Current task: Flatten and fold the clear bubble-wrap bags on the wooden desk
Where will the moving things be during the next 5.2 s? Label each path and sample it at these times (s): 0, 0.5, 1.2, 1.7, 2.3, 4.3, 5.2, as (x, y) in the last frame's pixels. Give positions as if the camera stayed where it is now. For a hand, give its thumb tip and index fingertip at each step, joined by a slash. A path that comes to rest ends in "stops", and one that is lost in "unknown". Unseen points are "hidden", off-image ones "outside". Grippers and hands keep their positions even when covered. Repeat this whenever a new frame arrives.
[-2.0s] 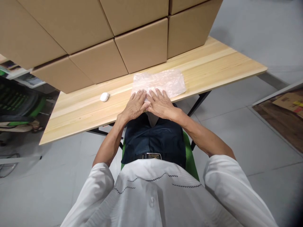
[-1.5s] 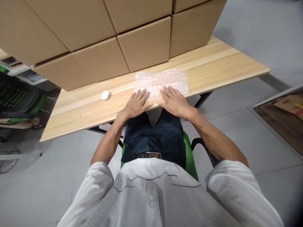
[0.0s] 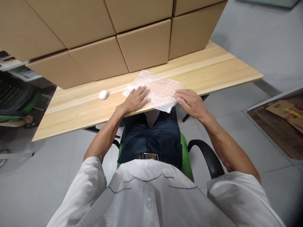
clear bubble-wrap bag: (156, 90) (157, 92) (158, 92) (160, 94) (160, 95) (159, 95) (161, 93)
left hand: (149, 99)/(150, 90) (150, 100)/(150, 91) (154, 102)/(155, 93) (156, 102)/(155, 94) (156, 102)/(155, 93) (154, 103)/(156, 95) (145, 86)/(149, 83)
right hand: (177, 98)/(169, 95) (152, 78)/(155, 76) (144, 76)/(146, 76) (139, 83)/(136, 81) (143, 87)/(140, 80) (142, 88)/(142, 88) (140, 93)/(137, 89)

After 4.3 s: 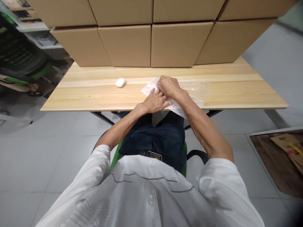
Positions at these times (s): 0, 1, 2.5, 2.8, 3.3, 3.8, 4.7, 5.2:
left hand: (169, 103)/(171, 95) (165, 84)/(168, 81) (167, 87)/(167, 80) stops
right hand: (159, 85)/(158, 85) (156, 89)/(153, 84) (170, 104)/(170, 96) (163, 101)/(162, 92) (164, 96)/(168, 91) (175, 97)/(181, 91) (171, 92)/(171, 80) (169, 94)/(172, 86)

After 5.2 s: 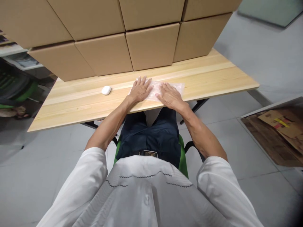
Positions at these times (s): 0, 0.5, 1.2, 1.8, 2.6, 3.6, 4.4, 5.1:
clear bubble-wrap bag: (158, 91) (158, 90) (159, 91) (161, 90) (159, 90) (158, 87) (161, 86) (162, 85)
right hand: (156, 94)/(157, 86) (156, 94)/(158, 85) (169, 94)/(171, 88) (141, 85)/(147, 80) (158, 91)/(162, 82) (161, 94)/(161, 88) (146, 101)/(145, 94) (146, 100)/(147, 90)

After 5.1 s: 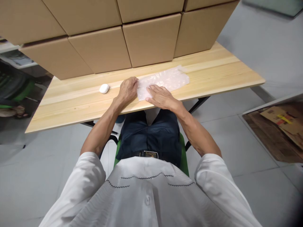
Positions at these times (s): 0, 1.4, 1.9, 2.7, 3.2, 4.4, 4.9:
left hand: (135, 83)/(138, 84) (139, 88)/(143, 90) (141, 88)/(143, 91) (141, 89)/(143, 90) (142, 88)/(145, 89) (142, 88)/(145, 87) (141, 88)/(144, 87)
right hand: (146, 98)/(146, 88) (148, 92)/(149, 85) (156, 85)/(158, 83) (143, 78)/(144, 67) (144, 81)/(145, 78) (170, 70)/(175, 66) unknown

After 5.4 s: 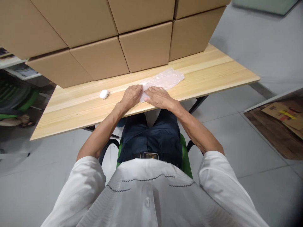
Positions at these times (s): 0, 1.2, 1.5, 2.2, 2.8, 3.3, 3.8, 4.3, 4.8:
left hand: (141, 92)/(143, 91) (133, 91)/(137, 87) (134, 89)/(138, 85) (130, 87)/(131, 87) (135, 93)/(137, 93) (132, 94)/(135, 93) (128, 89)/(130, 90) (127, 89)/(129, 90) (129, 87)/(130, 90)
right hand: (145, 98)/(144, 94) (146, 96)/(144, 88) (146, 96)/(142, 89) (146, 96)/(141, 91) (146, 96)/(143, 88) (146, 96)/(143, 89) stops

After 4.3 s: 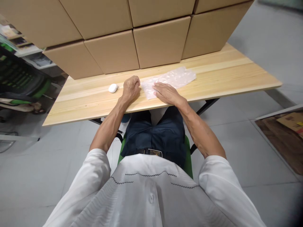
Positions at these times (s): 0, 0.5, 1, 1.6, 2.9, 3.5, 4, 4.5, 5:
left hand: (136, 85)/(137, 86) (138, 83)/(138, 86) (138, 83)/(138, 86) (142, 90)/(148, 85) (147, 89)/(151, 84) (144, 90)/(149, 85) (148, 96)/(151, 92) (148, 94)/(151, 94) (146, 95)/(150, 96)
right hand: (154, 92)/(151, 86) (154, 92)/(151, 87) (154, 92)/(151, 87) (156, 91)/(152, 86) (161, 88)/(160, 90) (161, 90)/(158, 93) (160, 90)/(158, 92) (160, 91)/(158, 93) (159, 93)/(156, 94)

